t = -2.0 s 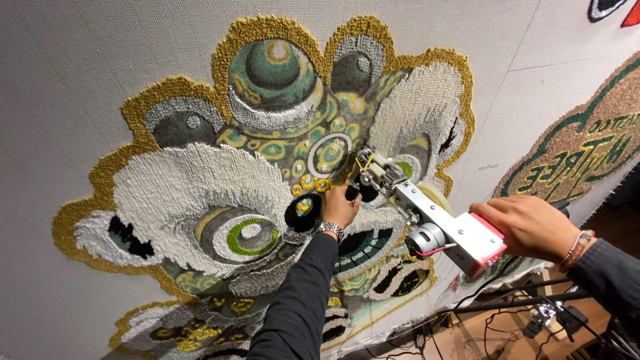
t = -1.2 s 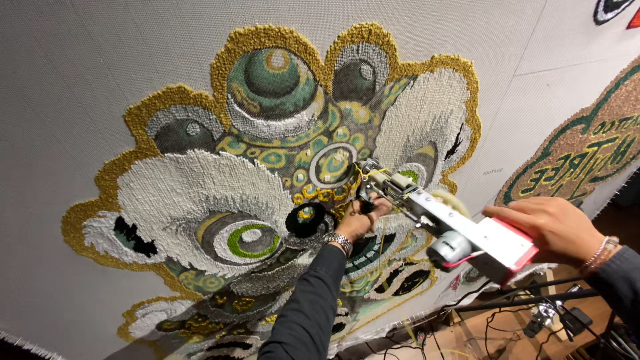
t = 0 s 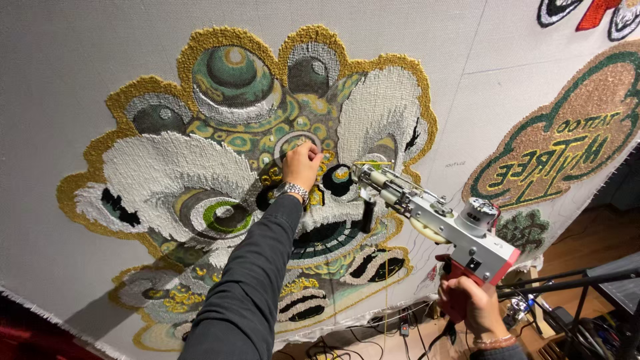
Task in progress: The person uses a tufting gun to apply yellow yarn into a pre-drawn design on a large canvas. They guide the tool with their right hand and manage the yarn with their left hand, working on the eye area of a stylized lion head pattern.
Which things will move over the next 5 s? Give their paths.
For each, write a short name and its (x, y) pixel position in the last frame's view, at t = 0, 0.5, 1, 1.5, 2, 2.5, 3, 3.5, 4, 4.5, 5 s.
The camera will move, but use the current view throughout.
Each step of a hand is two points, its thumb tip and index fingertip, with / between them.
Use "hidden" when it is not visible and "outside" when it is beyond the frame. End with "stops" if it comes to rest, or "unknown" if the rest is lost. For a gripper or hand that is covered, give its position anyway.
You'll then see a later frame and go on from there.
silver tufting gun with red handle: (446, 226) (436, 235) (428, 240) (435, 244) (430, 234) (429, 231) (421, 220) (395, 208) (390, 209) (383, 209) (382, 213)
yellow yarn strand: (387, 275) (370, 279) (365, 281) (357, 286) (355, 279) (353, 278) (351, 270) (354, 258) (359, 264) (365, 265) (365, 268)
left hand: (322, 155)/(315, 154) (320, 169)/(319, 156) (366, 233)/(366, 217) (364, 240)/(363, 241) (363, 225)/(364, 227) (364, 223)/(363, 224) (361, 213)/(363, 213) (339, 192)/(328, 202) (332, 187)/(326, 196) (337, 187)/(332, 194) (344, 187)/(337, 195)
right hand: (454, 280)/(449, 274) (442, 289)/(433, 274) (445, 302)/(422, 285) (444, 302)/(422, 285) (431, 288)/(412, 270) (430, 285)/(413, 267) (418, 268)/(402, 253) (383, 242)/(385, 245) (378, 251)/(381, 249) (381, 254)/(385, 248) (390, 257)/(393, 246)

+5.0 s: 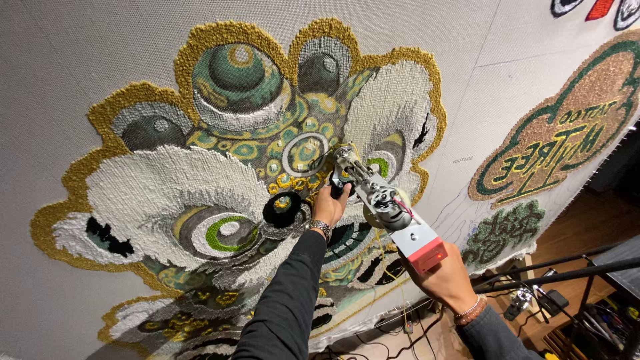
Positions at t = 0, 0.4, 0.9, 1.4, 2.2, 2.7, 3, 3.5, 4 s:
silver tufting gun with red handle: (392, 212) (444, 204) (471, 217) (453, 220) (441, 213) (423, 202) (420, 200) (413, 201) (414, 204)
yellow yarn strand: (380, 270) (393, 265) (396, 271) (385, 283) (374, 279) (373, 268) (374, 265) (376, 260) (390, 263)
left hand: (348, 187)/(340, 194) (380, 201)/(381, 197) (389, 214)/(394, 214) (376, 225)/(378, 230) (367, 223)/(362, 226) (367, 203)/(366, 208) (367, 205)/(366, 208) (361, 191)/(363, 197) (361, 190)/(361, 196)
right hand: (409, 258)/(410, 246) (457, 252)/(462, 228) (484, 274)/(463, 255) (469, 271)/(459, 272) (454, 258)/(435, 248) (434, 241)/(428, 244) (431, 239)/(426, 243) (424, 244)/(423, 243) (426, 247)/(425, 242)

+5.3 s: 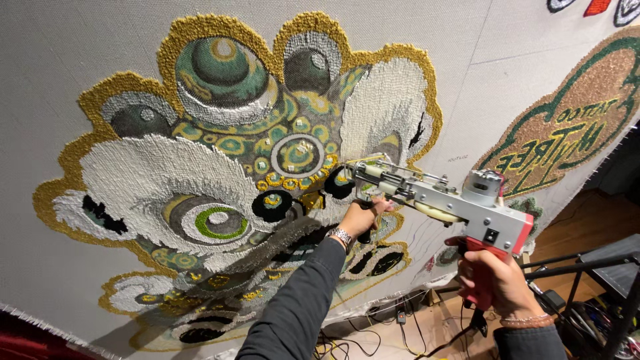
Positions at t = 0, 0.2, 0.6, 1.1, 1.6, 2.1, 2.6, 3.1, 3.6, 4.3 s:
silver tufting gun with red handle: (454, 205) (457, 210) (446, 208) (440, 207) (435, 205) (408, 203) (406, 203) (408, 198) (409, 201) (459, 210)
yellow yarn strand: (371, 262) (385, 265) (375, 267) (367, 267) (370, 266) (362, 259) (364, 259) (368, 257) (368, 257) (385, 263)
left hand: (386, 204)/(388, 207) (390, 207)/(389, 213) (378, 208)/(381, 211) (376, 210)/(376, 213) (376, 205)/(374, 212) (355, 190)/(353, 195) (353, 188)/(350, 193) (353, 183)/(347, 194) (356, 186)/(348, 195) (390, 203)/(389, 203)
right hand: (472, 255)/(455, 247) (471, 257)/(452, 249) (458, 254)/(437, 245) (451, 249)/(431, 242) (446, 250)/(427, 242) (407, 240)/(399, 237) (403, 242)/(395, 242) (404, 240)/(398, 240) (408, 244)/(401, 242) (471, 257)/(448, 247)

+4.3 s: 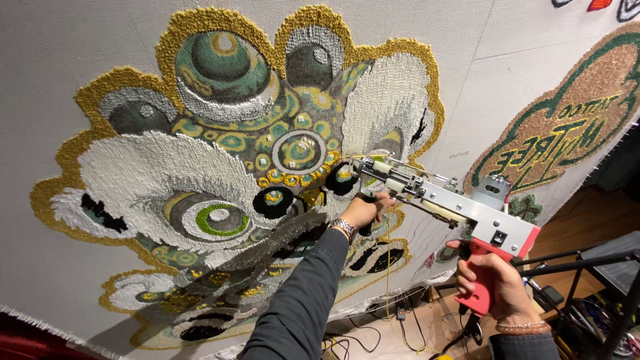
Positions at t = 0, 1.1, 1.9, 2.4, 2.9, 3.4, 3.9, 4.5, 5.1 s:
silver tufting gun with red handle: (462, 208) (342, 247) (332, 257) (353, 243) (361, 201) (280, 248) (295, 272) (304, 262) (386, 235)
yellow yarn strand: (388, 262) (326, 306) (323, 311) (335, 299) (381, 262) (432, 316) (414, 120) (318, 314) (330, 307)
left hand: (392, 201)/(391, 201) (292, 271)/(294, 274) (284, 280)/(286, 284) (302, 262)/(309, 269) (316, 233)/(322, 239) (247, 283)/(256, 285) (260, 301)/(270, 305) (263, 293)/(264, 291) (320, 253)/(324, 247)
right hand: (476, 256)/(451, 246) (360, 188)/(359, 159) (345, 172)/(336, 142) (360, 209)/(354, 181) (432, 291)/(435, 283) (522, 234)/(522, 241) outside (398, 256)/(368, 242) (418, 253)/(410, 262)

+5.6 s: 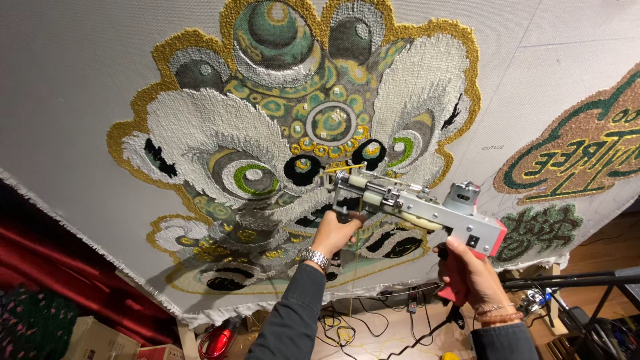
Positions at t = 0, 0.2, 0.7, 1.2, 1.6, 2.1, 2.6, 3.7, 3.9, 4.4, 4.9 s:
silver tufting gun with red handle: (432, 213) (436, 206) (428, 191) (423, 188) (413, 184) (388, 179) (386, 178) (426, 183) (438, 190) (434, 190) (426, 187)
yellow yarn strand: (354, 275) (357, 270) (347, 258) (346, 254) (348, 249) (338, 243) (337, 239) (355, 238) (357, 245) (354, 250) (348, 246)
left hand: (358, 222)/(359, 219) (365, 207)/(360, 206) (361, 187)/(352, 200) (357, 184)/(348, 198) (350, 178)/(341, 190) (333, 170)/(326, 179) (324, 169)/(321, 177) (370, 179)/(370, 175) (374, 185)/(376, 186) (368, 190)/(367, 192) (365, 191)/(364, 195)
right hand: (452, 240)/(444, 244) (448, 233)/(445, 241) (434, 216)/(436, 221) (429, 212)/(429, 219) (415, 207)/(419, 211) (382, 209)/(391, 204) (378, 211)/(385, 223) (430, 217)/(421, 219) (446, 226)/(427, 224) (440, 227)/(421, 228) (434, 222)/(415, 224)

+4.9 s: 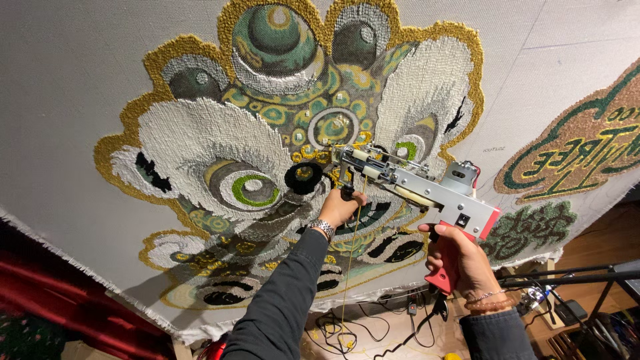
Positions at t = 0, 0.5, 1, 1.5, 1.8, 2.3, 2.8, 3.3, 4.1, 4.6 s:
silver tufting gun with red handle: (428, 191) (409, 180) (390, 179) (394, 181) (397, 180) (401, 180) (407, 184) (450, 193) (435, 194) (431, 191)
yellow yarn strand: (352, 255) (352, 251) (340, 246) (337, 244) (342, 243) (348, 243) (348, 245) (365, 252) (358, 255) (352, 255)
left hand: (365, 197)/(363, 201) (353, 184)/(350, 187) (336, 170)/(330, 182) (336, 170)/(331, 182) (342, 173)/(336, 179) (355, 172)/(352, 167) (360, 175)/(355, 165) (380, 189)/(376, 191) (369, 199)/(364, 202) (366, 198)/(359, 204)
right hand: (441, 228)/(420, 230) (413, 217)/(410, 224) (385, 215)/(388, 222) (388, 217)/(390, 225) (393, 218)/(399, 227) (398, 217)/(402, 229) (409, 222)/(414, 233) (465, 234)/(440, 233) (451, 231)/(428, 232) (445, 227)/(423, 229)

